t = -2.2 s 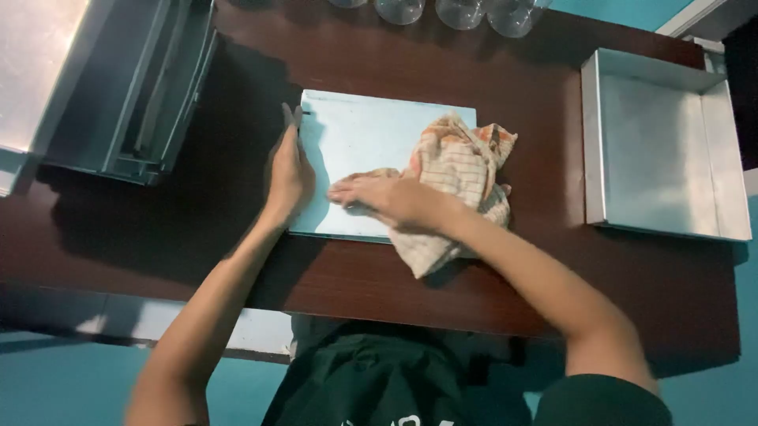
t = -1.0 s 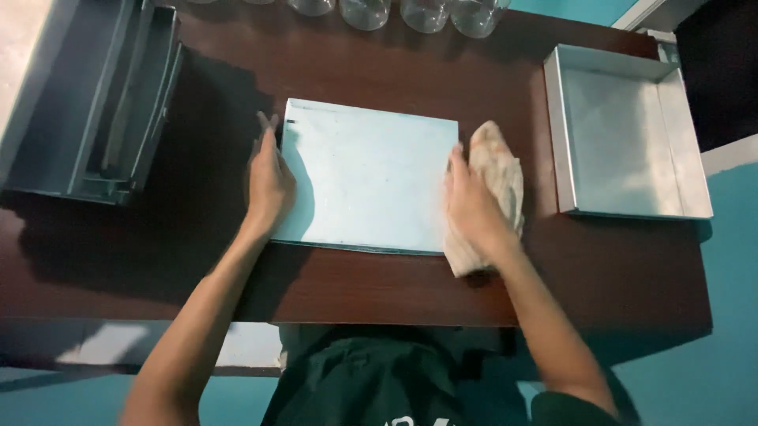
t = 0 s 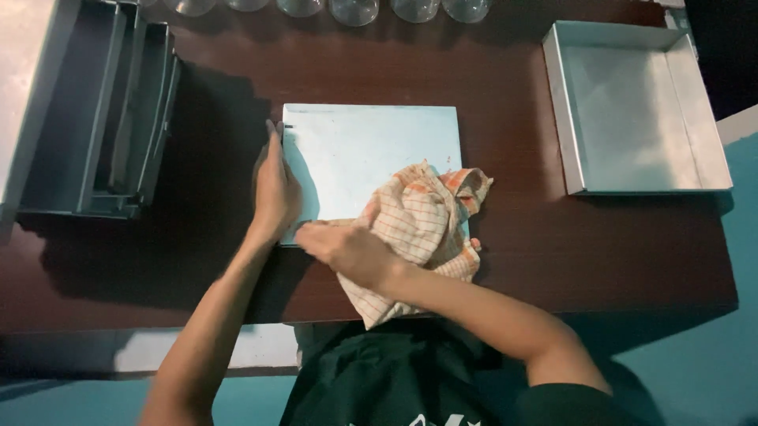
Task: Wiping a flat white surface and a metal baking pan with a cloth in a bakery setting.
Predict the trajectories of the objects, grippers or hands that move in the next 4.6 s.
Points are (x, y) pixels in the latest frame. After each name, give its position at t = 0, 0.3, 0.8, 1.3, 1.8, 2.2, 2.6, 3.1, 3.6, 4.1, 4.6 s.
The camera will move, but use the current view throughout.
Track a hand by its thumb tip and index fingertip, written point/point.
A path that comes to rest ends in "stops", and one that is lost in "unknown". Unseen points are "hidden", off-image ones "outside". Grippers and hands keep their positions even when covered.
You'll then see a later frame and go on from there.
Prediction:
orange-and-cream checked cloth: (417, 234) (459, 241) (457, 207) (450, 205) (419, 160) (472, 178) (495, 178) (512, 174) (513, 166) (512, 176) (483, 157)
shallow flat silvery-white tray: (372, 175) (368, 172) (368, 172) (369, 182) (365, 174) (369, 175) (363, 175) (355, 178) (353, 168) (370, 148) (375, 142)
left hand: (282, 169)/(275, 123) (289, 156)/(278, 124) (287, 159)/(277, 126) (302, 150)/(280, 126) (299, 146)/(269, 116) (298, 147)/(273, 115) (292, 154)/(274, 121) (273, 148)/(259, 142) (268, 138)/(259, 128) (264, 126)/(238, 89) (221, 120)/(215, 81)
right hand: (313, 241)/(306, 241) (423, 216)/(418, 200) (447, 141)/(453, 138) (409, 113)/(404, 107) (362, 104)/(367, 112) (498, 134)/(495, 120) (438, 155)/(443, 143) (453, 146)/(444, 133) (451, 139)/(444, 129) (452, 135)/(466, 109) (496, 183)/(486, 180)

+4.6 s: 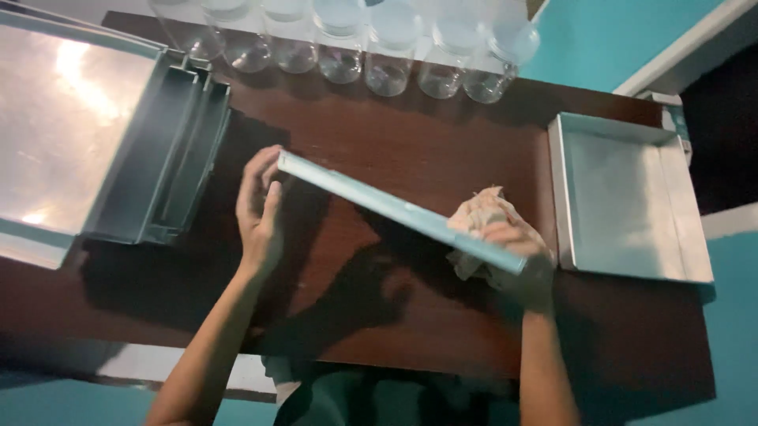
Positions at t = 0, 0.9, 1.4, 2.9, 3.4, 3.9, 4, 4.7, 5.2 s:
orange-and-cream checked cloth: (488, 231) (500, 228) (493, 229) (493, 229) (493, 229) (493, 229) (493, 229) (394, 141) (443, 228)
shallow flat silvery-white tray: (397, 211) (379, 231) (34, 113) hidden hidden hidden hidden hidden hidden
left hand: (275, 184)/(275, 151) (285, 238)/(299, 198) outside unknown
right hand: (497, 256)/(489, 250) (473, 275)/(480, 254) (470, 272)/(477, 248) (470, 264)/(474, 248) (477, 262)/(477, 250) (505, 260)/(532, 244) (500, 263)/(520, 242) (512, 285)/(529, 267) (519, 281)/(532, 262)

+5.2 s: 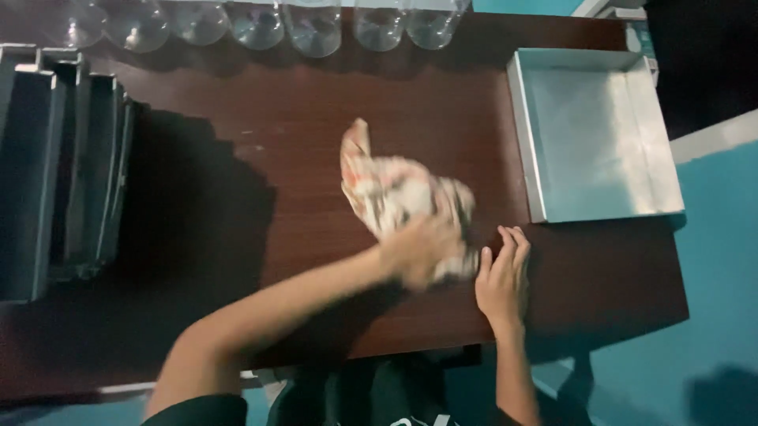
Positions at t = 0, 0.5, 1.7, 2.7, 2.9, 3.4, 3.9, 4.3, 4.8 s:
orange-and-cream checked cloth: (405, 201) (244, 205) (203, 211) (343, 127) (393, 206) (215, 179) (404, 270) (233, 156) (407, 138)
left hand: (434, 273)/(462, 248) (286, 236)/(289, 214) (257, 231)/(247, 202) (415, 160)/(421, 133) (416, 296)/(449, 256) (281, 173)/(274, 145) (416, 350)/(432, 343) (299, 182)/(261, 129) (460, 203)/(477, 173)
right hand: (488, 248)/(499, 226) (484, 250)/(498, 228) (484, 253)/(500, 230) (486, 252)/(500, 229) (497, 250)/(503, 229) (495, 250)/(499, 230) (510, 252)/(514, 230) (504, 254)/(509, 231) (510, 256)/(513, 234)

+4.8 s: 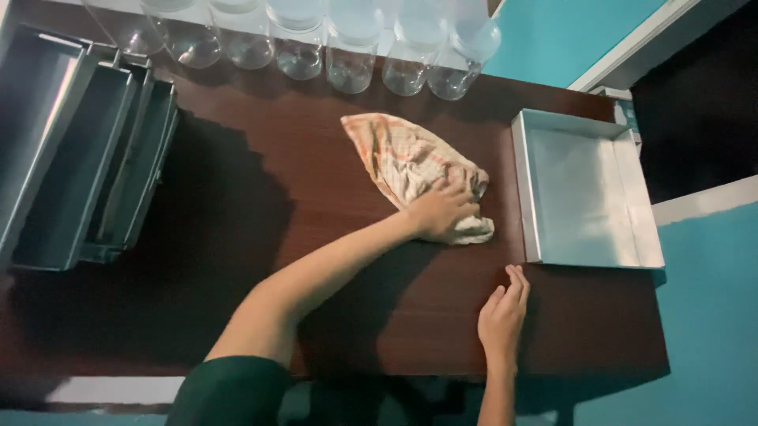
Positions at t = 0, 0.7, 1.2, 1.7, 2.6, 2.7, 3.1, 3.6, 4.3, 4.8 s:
orange-and-cream checked cloth: (417, 172) (251, 303) (397, 194) (245, 211) (372, 201) (376, 234) (251, 160) (375, 247) (248, 152) (242, 148)
left hand: (460, 236)/(478, 211) (300, 354)/(318, 332) (457, 211)/(479, 194) (299, 203)/(280, 156) (418, 269)/(433, 240) (406, 315)/(422, 279) (294, 186)/(288, 140) (389, 319)/(402, 299) (322, 146)/(307, 118) (295, 114)/(297, 116)

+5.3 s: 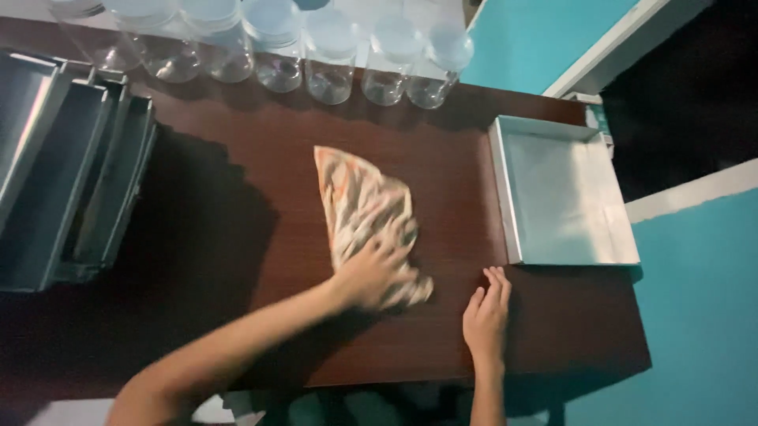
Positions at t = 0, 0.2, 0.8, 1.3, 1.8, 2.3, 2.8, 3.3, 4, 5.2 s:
orange-and-cream checked cloth: (370, 222) (284, 289) (352, 250) (336, 184) (425, 194) (424, 245) (347, 280) (315, 275) (349, 217) (317, 282)
left hand: (395, 295)/(420, 272) (298, 336)/(318, 316) (353, 214)/(361, 193) (164, 131)/(191, 140) (183, 129)/(212, 141) (190, 130)/(212, 143) (188, 126)/(211, 139) (180, 134)/(201, 143) (182, 131)/(204, 142) (189, 128)/(212, 141)
right hand: (483, 288)/(486, 270) (481, 289)/(484, 269) (414, 283)/(424, 242) (288, 161)/(284, 139) (400, 167)/(414, 154) (408, 230)/(404, 198) (331, 296)/(320, 244) (281, 286)/(262, 256) (324, 214)/(309, 203) (289, 312)/(264, 286)

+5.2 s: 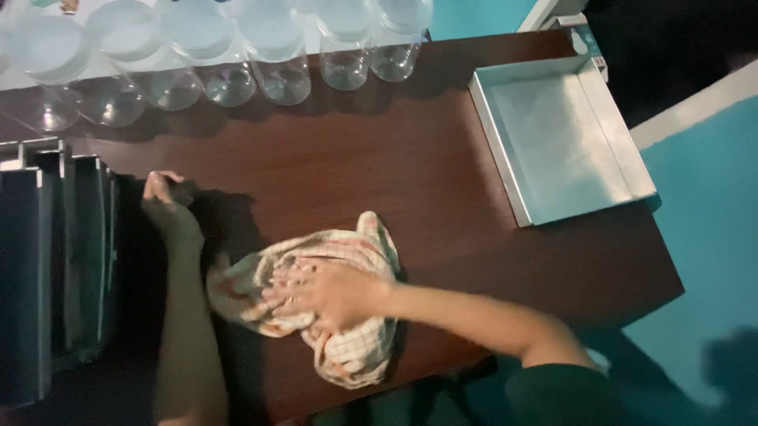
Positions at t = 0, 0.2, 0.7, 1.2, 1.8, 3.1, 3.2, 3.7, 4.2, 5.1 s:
orange-and-cream checked cloth: (326, 296) (390, 178) (343, 278) (312, 296) (308, 308) (296, 252) (305, 194) (376, 258) (335, 312) (344, 322)
left hand: (148, 172)/(177, 178) (153, 173)/(178, 183) (142, 180)/(174, 185) (137, 181)/(164, 187) (145, 177)/(173, 187) (142, 177)/(171, 186) (141, 177)/(171, 187) (150, 176)/(170, 181) (154, 177)/(172, 183) (165, 180)/(184, 187)
right hand: (306, 332)/(273, 315) (378, 196)/(373, 168) (303, 291)/(292, 253) (282, 325)/(257, 310) (274, 350)/(252, 312) (257, 279)/(249, 251) (256, 288)/(250, 263) (355, 283)/(346, 262) (313, 353)/(271, 334) (632, 208)/(633, 181)

